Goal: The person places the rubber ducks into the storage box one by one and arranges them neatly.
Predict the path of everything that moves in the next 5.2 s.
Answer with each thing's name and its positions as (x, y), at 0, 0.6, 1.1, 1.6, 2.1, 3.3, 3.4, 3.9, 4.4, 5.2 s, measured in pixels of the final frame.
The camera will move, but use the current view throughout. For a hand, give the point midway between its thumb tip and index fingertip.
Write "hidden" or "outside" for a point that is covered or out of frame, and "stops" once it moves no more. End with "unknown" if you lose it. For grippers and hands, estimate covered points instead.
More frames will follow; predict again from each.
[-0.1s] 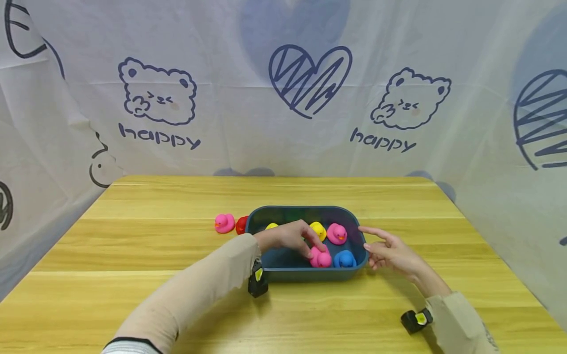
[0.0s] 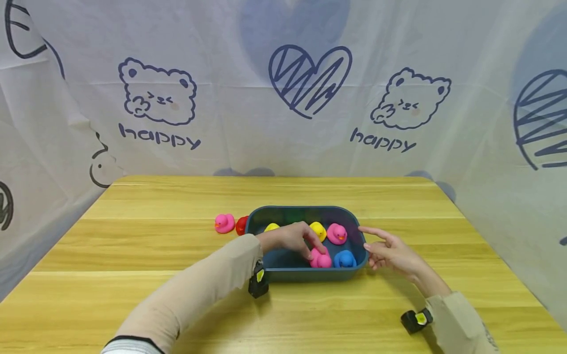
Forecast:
left hand: (315, 251) (314, 255) (314, 256) (307, 246) (300, 228) (259, 204) (253, 202) (232, 201) (225, 209) (226, 215)

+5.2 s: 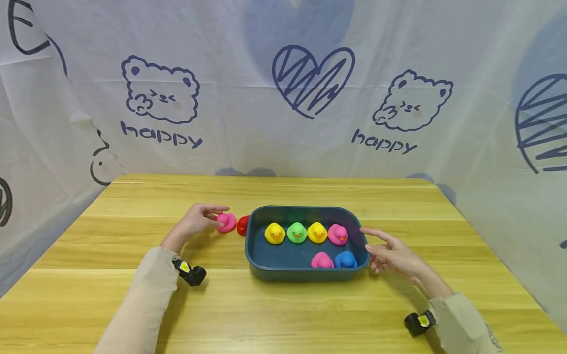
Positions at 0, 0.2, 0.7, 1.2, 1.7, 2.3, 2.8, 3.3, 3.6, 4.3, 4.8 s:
pink rubber duck: (226, 223) (226, 222) (224, 225) (223, 226) (230, 216) (243, 211) (257, 208) (283, 219) (293, 224) (304, 245) (302, 257)
left hand: (227, 215) (225, 217) (226, 222) (226, 222) (232, 215) (245, 209) (261, 207) (282, 214) (288, 218) (300, 235) (299, 247)

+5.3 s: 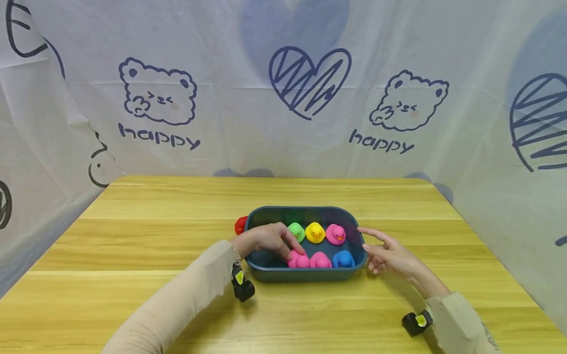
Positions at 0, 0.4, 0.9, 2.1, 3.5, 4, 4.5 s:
left hand: (295, 252) (295, 255) (293, 255) (285, 228) (241, 211) (238, 216) (242, 217)

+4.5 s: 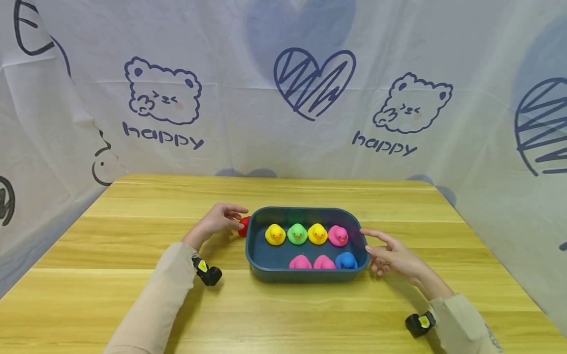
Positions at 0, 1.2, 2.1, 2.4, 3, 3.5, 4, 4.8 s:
red rubber duck: (244, 226) (239, 220) (242, 206) (251, 204) (268, 209) (278, 218) (282, 233) (280, 260)
left hand: (245, 217) (239, 216) (241, 200) (247, 198) (263, 203) (273, 211) (279, 224) (279, 248)

